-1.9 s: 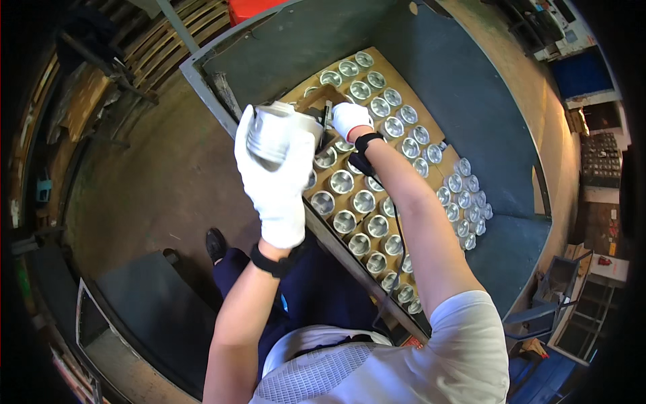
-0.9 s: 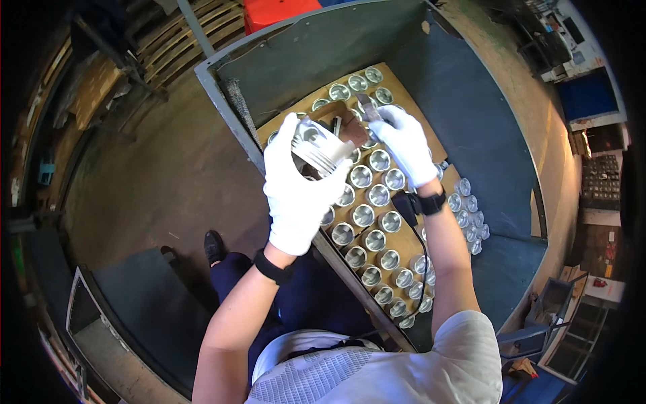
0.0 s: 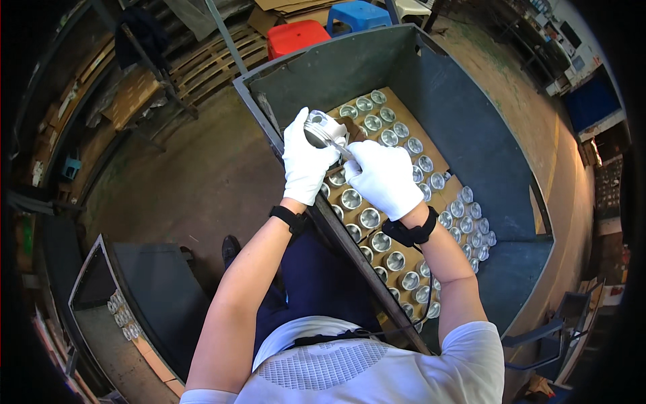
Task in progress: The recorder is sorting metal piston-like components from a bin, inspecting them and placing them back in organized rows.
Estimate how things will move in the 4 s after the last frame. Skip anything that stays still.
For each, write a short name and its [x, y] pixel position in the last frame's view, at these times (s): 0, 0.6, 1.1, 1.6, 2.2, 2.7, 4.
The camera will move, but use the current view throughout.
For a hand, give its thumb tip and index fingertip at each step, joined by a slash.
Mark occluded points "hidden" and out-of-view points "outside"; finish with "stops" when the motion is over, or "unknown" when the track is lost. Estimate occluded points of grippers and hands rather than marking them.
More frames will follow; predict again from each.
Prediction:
silver metal piston: [324, 130] [324, 131] [326, 132] [326, 137] [395, 218] [416, 241] [427, 227]
thin metal hand tool: [342, 150] [338, 108] hidden hidden hidden hidden hidden
left hand: [339, 145]/[305, 111] [340, 144]/[312, 109] [341, 145]/[307, 112] [334, 137]/[316, 117] [387, 180]/[410, 187] [413, 209]/[424, 214] [401, 227]/[401, 205]
right hand: [354, 162]/[355, 160] [343, 129]/[347, 120] [350, 142]/[353, 141] [376, 169]/[377, 142] [407, 230]/[405, 220] [426, 220]/[418, 216] [432, 226]/[429, 227]

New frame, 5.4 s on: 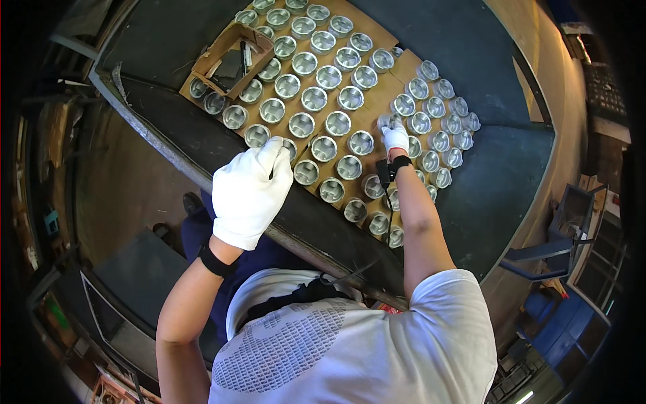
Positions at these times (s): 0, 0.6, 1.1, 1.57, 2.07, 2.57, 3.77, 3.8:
silver metal piston: [388, 122] [351, 121] [361, 113] [368, 102] [348, 117] [324, 122] [298, 138] [298, 138]
left hand: [280, 156]/[280, 143] [285, 149]/[283, 144] [289, 149]/[283, 153] [291, 148]/[286, 148] [352, 166]/[304, 95] [280, 111]/[317, 106] [271, 111]/[308, 109] [273, 111]/[309, 109]
right hand: [388, 127]/[392, 123] [366, 121]/[356, 121] [380, 133]/[367, 118] [375, 133]/[362, 107] [351, 131]/[344, 106] [346, 137]/[336, 107] [323, 150]/[325, 134] [322, 149]/[325, 133]

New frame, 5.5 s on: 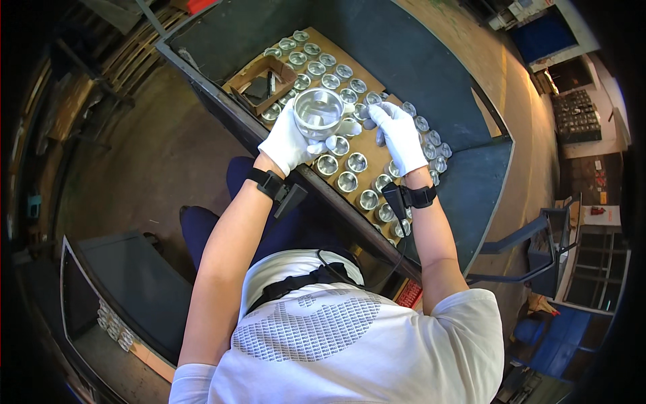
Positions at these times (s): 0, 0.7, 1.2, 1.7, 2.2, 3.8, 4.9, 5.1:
silver metal piston: [318, 113] [330, 119] [332, 119] [377, 105] [378, 143] [365, 143] stops
silver metal piston: hidden hidden hidden [390, 135] [390, 135] [390, 135] [386, 119] [384, 114]
left hand: [307, 91]/[341, 98] [314, 94]/[339, 99] [312, 95]/[334, 99] [329, 115]/[333, 114] [332, 147]/[334, 139] [321, 155]/[328, 143] [329, 151]/[329, 148] [333, 149]/[328, 150]
right hand: [371, 109]/[365, 113] [369, 109]/[359, 114] [332, 129]/[343, 107] [388, 110]/[382, 106] [383, 148]/[383, 152] [385, 153]/[385, 154] [394, 125]/[389, 123] [394, 119]/[389, 117]

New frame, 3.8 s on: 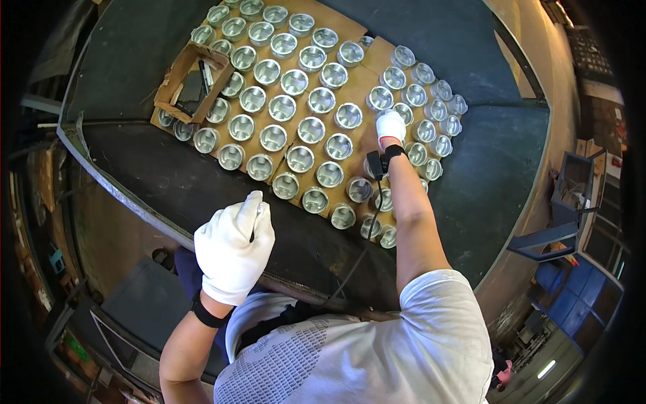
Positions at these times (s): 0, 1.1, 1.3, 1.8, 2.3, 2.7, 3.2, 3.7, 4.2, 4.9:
silver metal piston: [381, 99] [370, 87] [362, 88] [331, 98] [319, 100] [299, 129] [257, 173] [252, 180] [245, 188] [243, 182]
left hand: [258, 211]/[261, 197] [266, 205]/[264, 203] [271, 201]/[266, 202] [270, 188]/[271, 176] [265, 170]/[270, 159] [216, 152]/[268, 136] [212, 147]/[263, 125] [220, 160]/[253, 143] [213, 157]/[250, 134] [274, 224]/[228, 143]
right hand: [381, 116]/[381, 116] [384, 92]/[377, 89] [379, 91]/[371, 89] [360, 120]/[338, 103] [320, 131]/[309, 85] [313, 138]/[308, 100] [304, 165]/[272, 143] [286, 170]/[281, 131] [282, 183]/[282, 159] [309, 172]/[284, 151]

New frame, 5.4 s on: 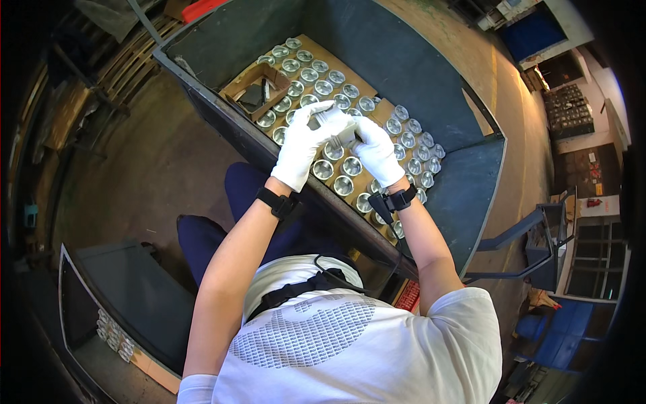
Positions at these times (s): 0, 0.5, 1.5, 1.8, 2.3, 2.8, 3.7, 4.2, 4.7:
left hand: [341, 127]/[331, 106] [338, 115]/[336, 110] [352, 146]/[329, 105] [353, 142]/[329, 107] [311, 105]/[320, 104] [303, 105]/[313, 104] [309, 94]/[329, 100] [322, 103]/[337, 108] [311, 94]/[336, 101]
right hand: [354, 144]/[344, 122] [352, 148]/[341, 133] [345, 141]/[339, 123] [346, 141]/[338, 124] [349, 121]/[328, 111] [343, 117]/[325, 110] [347, 127]/[340, 114] [343, 115]/[338, 117] [353, 114]/[347, 113]

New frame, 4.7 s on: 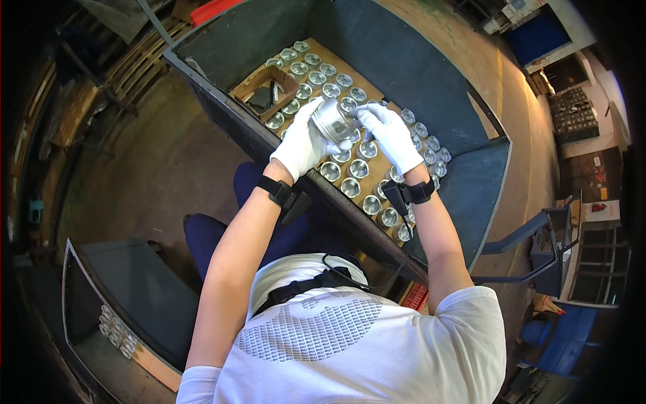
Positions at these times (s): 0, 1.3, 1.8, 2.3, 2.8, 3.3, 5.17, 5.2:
silver metal piston: [334, 121] [427, 67] [411, 121] [372, 135] stops
silver metal piston: [400, 129] [400, 129] [400, 129] [400, 129] [400, 129] [397, 130] [406, 90] [408, 89]
left hand: [319, 96]/[343, 103] [342, 148]/[341, 128] [343, 160]/[348, 148] [325, 169]/[337, 152] [327, 172]/[338, 150] [327, 172]/[339, 149] [336, 163]/[337, 155] [336, 162]/[337, 155]
right hand: [360, 116]/[354, 115] [434, 79]/[428, 80] [410, 123]/[412, 129] [381, 138]/[387, 138] [384, 142]/[392, 135] [389, 138]/[389, 137] [422, 91]/[415, 95] [423, 90]/[416, 95]

